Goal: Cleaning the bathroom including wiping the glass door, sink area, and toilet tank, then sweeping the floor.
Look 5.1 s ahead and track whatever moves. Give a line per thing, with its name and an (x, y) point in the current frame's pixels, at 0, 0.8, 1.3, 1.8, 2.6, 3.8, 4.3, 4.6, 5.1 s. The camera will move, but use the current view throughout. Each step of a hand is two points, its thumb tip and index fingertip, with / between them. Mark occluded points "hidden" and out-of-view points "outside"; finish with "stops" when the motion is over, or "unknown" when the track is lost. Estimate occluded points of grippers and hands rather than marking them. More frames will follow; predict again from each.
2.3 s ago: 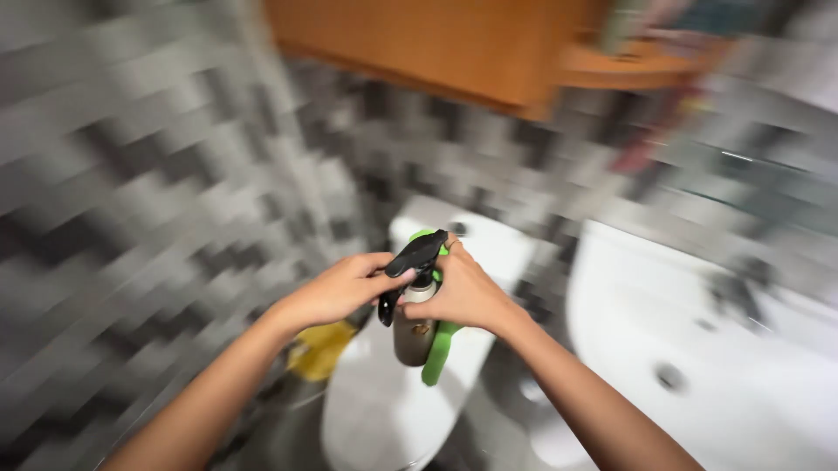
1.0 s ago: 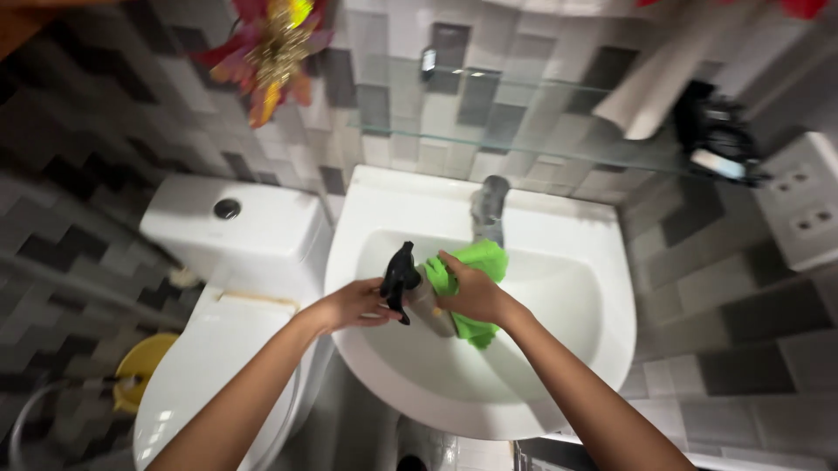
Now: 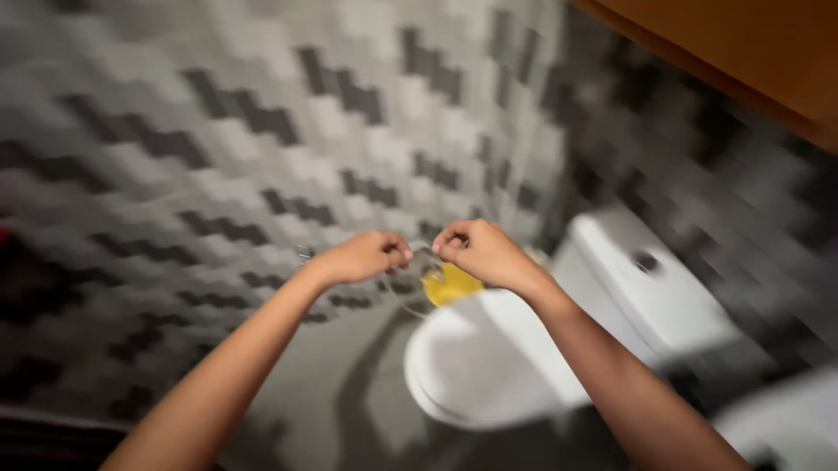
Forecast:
left hand: (407, 256)/(410, 259) (34, 136)/(17, 130) outside outside outside outside outside outside unknown
right hand: (445, 250)/(442, 250) (68, 90)/(74, 94) outside outside outside outside (63, 443)/(57, 435) outside outside

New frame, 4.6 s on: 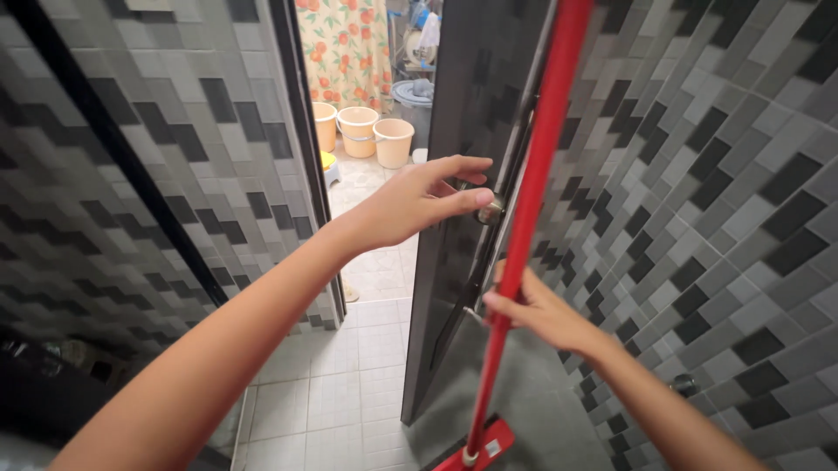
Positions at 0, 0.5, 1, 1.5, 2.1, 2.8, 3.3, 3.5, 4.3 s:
red long-handled floor brush: (519, 249) (318, 279) (177, 282) (141, 304) (225, 401) (274, 414) (327, 403) (368, 395) (372, 415)
dark brown door with metal knob: (469, 209) (451, 270) stops
left hand: (487, 201)/(487, 165) (304, 191)/(314, 196) (151, 243)/(172, 236) (180, 340)/(157, 350) (239, 454)/(244, 447) (280, 434)/(278, 442) (311, 430)/(311, 441) (333, 425)/(323, 444) (341, 375)/(342, 380)
right hand: (491, 295)/(498, 284) (328, 321)/(329, 292) (219, 336)/(221, 320) (181, 283)/(173, 326) (203, 428)/(216, 452) (252, 432)/(250, 455) (303, 433)/(300, 455) (336, 432)/(329, 453) (381, 432)/(384, 429)

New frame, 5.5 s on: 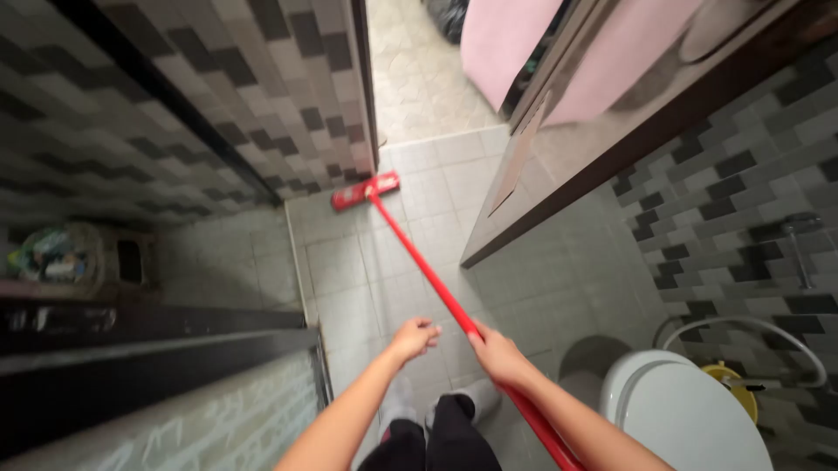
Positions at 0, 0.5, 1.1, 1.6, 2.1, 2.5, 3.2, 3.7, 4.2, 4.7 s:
red long-handled floor brush: (452, 307) (469, 300) (482, 269) (496, 290) (515, 304) (543, 316) (565, 303) (559, 271) (577, 275) (574, 277)
dark brown door with metal knob: (615, 105) (615, 105) (615, 105) (615, 105) (615, 105) (583, 98) (659, 158) stops
left hand: (441, 330)/(432, 323) (439, 322)/(435, 319) (431, 313)/(430, 310) (456, 264)/(456, 248) (570, 249)/(602, 208) (568, 204)/(565, 159) (557, 258)/(562, 254) (496, 220)/(497, 224) (530, 216)/(529, 219) (526, 187)/(528, 189)
right hand: (476, 340)/(476, 327) (488, 331)/(488, 320) (482, 275)/(480, 275) (498, 297)/(499, 291) (522, 321)/(523, 314) (551, 330)/(545, 327) (587, 350)/(588, 330) (569, 302)/(571, 290) (581, 299)/(585, 289) (577, 302)/(583, 295)

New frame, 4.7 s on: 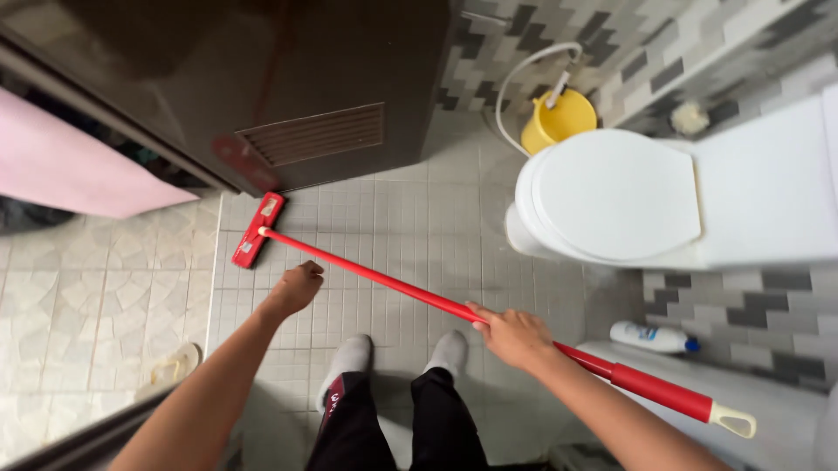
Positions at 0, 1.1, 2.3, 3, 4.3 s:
red long-handled floor brush: (452, 307) (554, 360) (510, 347) (418, 285) (441, 408)
left hand: (318, 279)/(321, 271) (382, 295)/(385, 287) (415, 242)/(419, 239) (404, 189)/(407, 191) (444, 313)/(445, 310)
right hand: (483, 326)/(473, 304) (579, 396)/(583, 376) (512, 383)/(521, 369) (403, 304)/(418, 307) (352, 438)/(357, 444)

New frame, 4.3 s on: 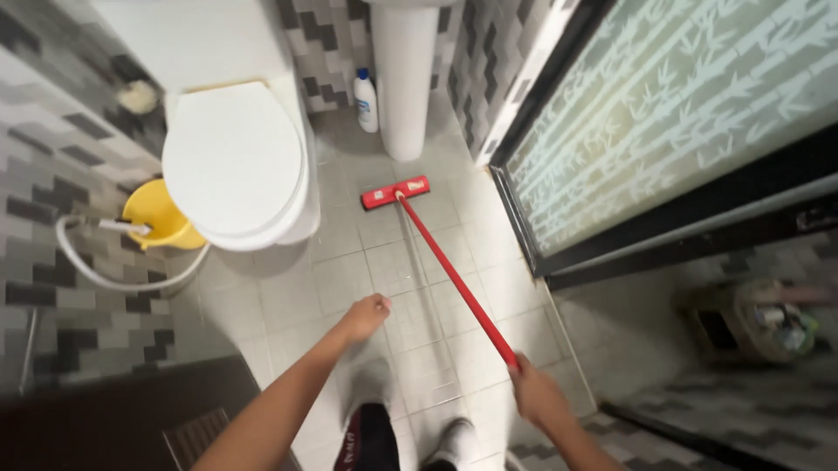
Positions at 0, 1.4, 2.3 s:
red long-handled floor brush: (469, 296) (491, 308) (510, 345)
left hand: (390, 313)/(388, 311) (426, 284)/(428, 281) (442, 317)/(444, 312)
right hand: (515, 369)/(519, 360) (504, 382)/(509, 384) (512, 406)/(520, 375)

